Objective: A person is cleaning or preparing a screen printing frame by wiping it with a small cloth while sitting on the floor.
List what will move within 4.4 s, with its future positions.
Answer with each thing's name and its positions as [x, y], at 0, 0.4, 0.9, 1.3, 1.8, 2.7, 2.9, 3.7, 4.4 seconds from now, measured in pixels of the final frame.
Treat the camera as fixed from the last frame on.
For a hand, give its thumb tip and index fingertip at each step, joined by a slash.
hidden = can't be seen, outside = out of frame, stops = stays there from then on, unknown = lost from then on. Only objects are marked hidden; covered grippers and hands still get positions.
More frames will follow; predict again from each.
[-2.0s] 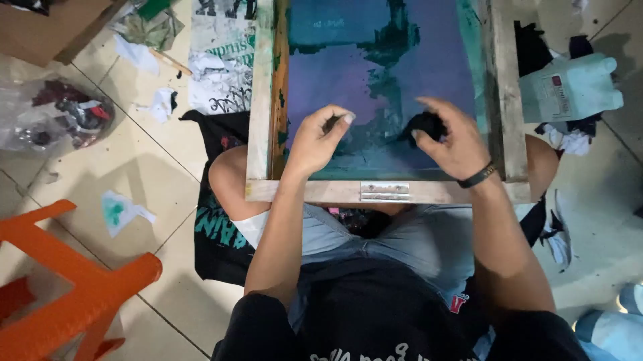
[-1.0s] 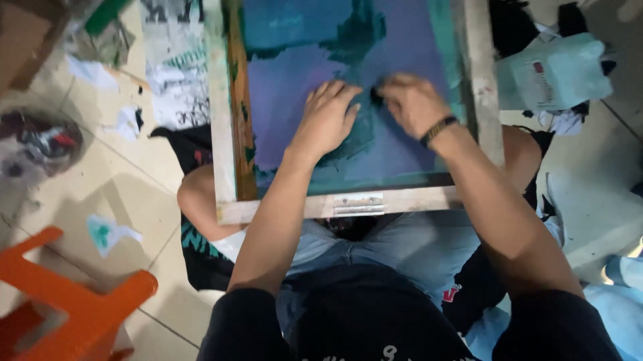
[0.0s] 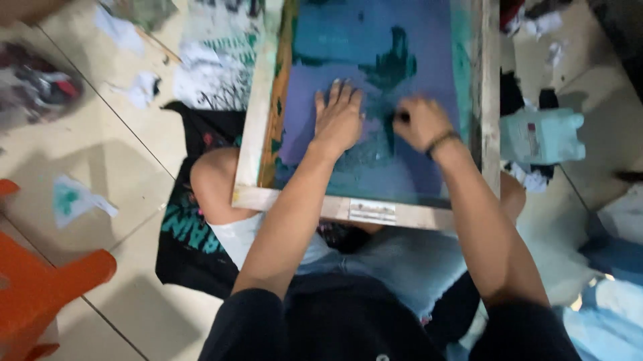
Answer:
small black cloth: [403, 117] [400, 117] [390, 115] [389, 99] [388, 105] [396, 97] [372, 105] [397, 92] [396, 89]
left hand: [362, 115]/[359, 94] [368, 113]/[358, 86] [372, 127]/[371, 100] [364, 116]/[371, 95] [363, 121]/[365, 95] [379, 124]/[376, 96] [355, 95]/[340, 71] [380, 116]/[373, 91] [380, 123]/[381, 103]
right hand: [396, 121]/[399, 113] [399, 121]/[403, 112] [389, 115]/[383, 104] [388, 105]/[389, 97] [389, 108]/[390, 98] [394, 104]/[396, 96] [373, 109]/[370, 99] [390, 101]/[389, 88] [398, 95]/[401, 90]

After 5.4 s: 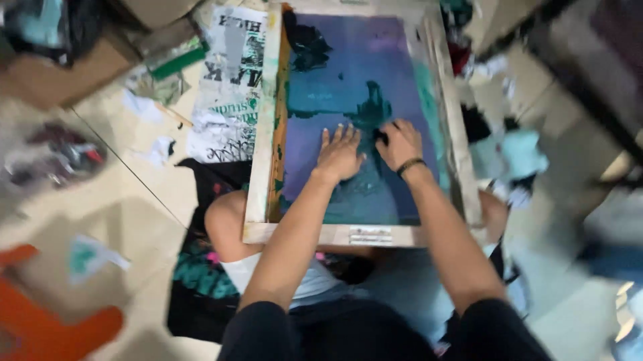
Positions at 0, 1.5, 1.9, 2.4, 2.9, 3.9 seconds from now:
small black cloth: [382, 136] [375, 144] [393, 131] [379, 143] [374, 148] [379, 145]
left hand: [363, 155]/[357, 133] [351, 151]/[349, 157] [355, 151]/[352, 158] [354, 147]/[348, 154] [354, 144]/[349, 153] [359, 151]/[358, 152]
right hand: [379, 140]/[382, 133] [373, 146]/[373, 137] [389, 131]/[391, 126] [377, 144]/[377, 132] [370, 150]/[373, 140] [374, 146]/[373, 141]

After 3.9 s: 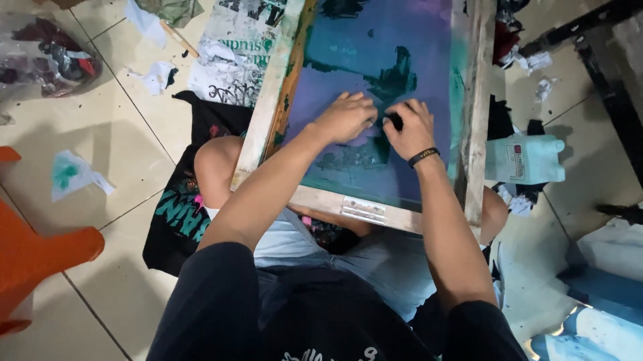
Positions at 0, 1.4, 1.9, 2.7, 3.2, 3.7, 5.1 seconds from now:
small black cloth: [394, 120] [385, 118] [381, 112] [403, 113] [399, 116] [396, 117] [412, 104]
left hand: [372, 122]/[370, 123] [361, 115]/[368, 105] [358, 121]/[363, 117] [363, 124]/[365, 124] [367, 123]/[365, 125] [365, 124]/[363, 124] [351, 97]/[350, 103]
right hand: [388, 120]/[389, 114] [370, 127]/[376, 125] [365, 123]/[369, 123] [402, 122]/[407, 100] [397, 120]/[400, 103] [393, 121]/[396, 104] [368, 127]/[367, 120]

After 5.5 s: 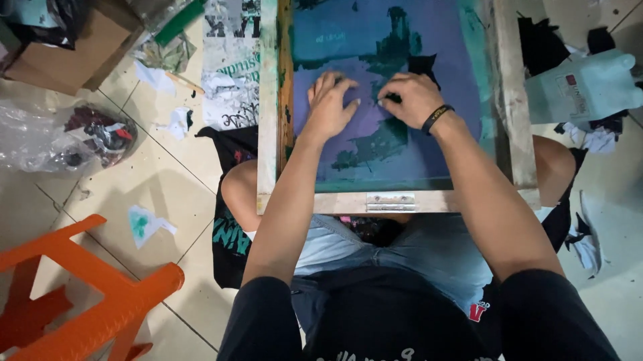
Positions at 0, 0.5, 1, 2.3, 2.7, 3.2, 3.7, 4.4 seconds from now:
left hand: [355, 103]/[356, 88] [363, 99]/[369, 90] [373, 102]/[378, 97] [369, 100]/[375, 93] [370, 99]/[376, 92] [379, 100]/[385, 90] [379, 99]/[380, 96] [377, 100]/[379, 96]
right hand: [383, 100]/[380, 98] [383, 96]/[379, 97] [382, 97]/[381, 96] [384, 96]/[385, 93] [387, 92]/[386, 92] [386, 91]/[385, 96] [393, 87]/[387, 87] [385, 104]/[389, 95]

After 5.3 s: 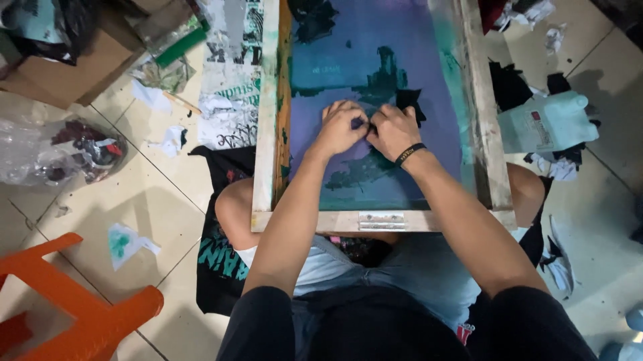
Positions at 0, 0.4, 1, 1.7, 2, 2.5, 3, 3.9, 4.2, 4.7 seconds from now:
left hand: [367, 129]/[366, 125] [356, 124]/[358, 114] [361, 125]/[365, 119] [367, 126]/[363, 114] [368, 125]/[363, 115] [368, 125]/[363, 115] [368, 128]/[361, 114] [388, 135]/[384, 116] [361, 117]/[357, 98] [388, 148]/[377, 110]
right hand: [371, 130]/[375, 125] [374, 124]/[375, 121] [372, 122]/[374, 120] [375, 120]/[375, 120] [374, 120]/[374, 120] [376, 121]/[375, 118] [384, 112]/[382, 106] [393, 103]/[400, 101] [396, 99]/[399, 108] [350, 63]/[356, 70]

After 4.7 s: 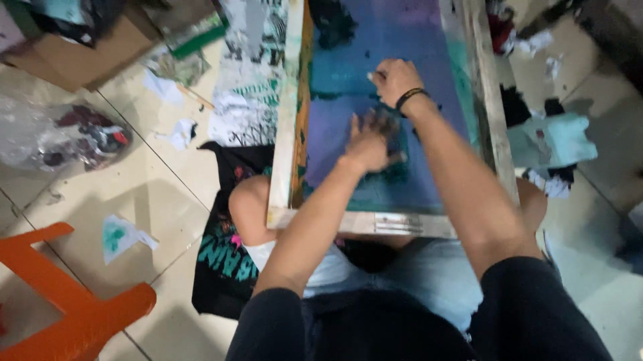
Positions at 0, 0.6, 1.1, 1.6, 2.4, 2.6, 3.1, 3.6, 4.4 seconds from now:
small black cloth: hidden hidden [435, 121] [427, 125] [420, 129] [409, 131] [404, 129] [402, 126] [397, 128]
left hand: [404, 155]/[394, 118] [414, 201]/[403, 180] [393, 146]/[391, 123] [400, 158]/[392, 127] [397, 146]/[382, 118] [397, 148]/[388, 123] [396, 145]/[375, 116] [361, 123]/[361, 126] [367, 117]/[371, 126]
right hand: [372, 72]/[376, 78] [400, 109]/[397, 97] [426, 132]/[424, 113] [422, 129]/[424, 117] [414, 132]/[413, 119] [404, 136]/[401, 121] [399, 133]/[397, 122] [396, 132]/[396, 124] [393, 135]/[394, 122]

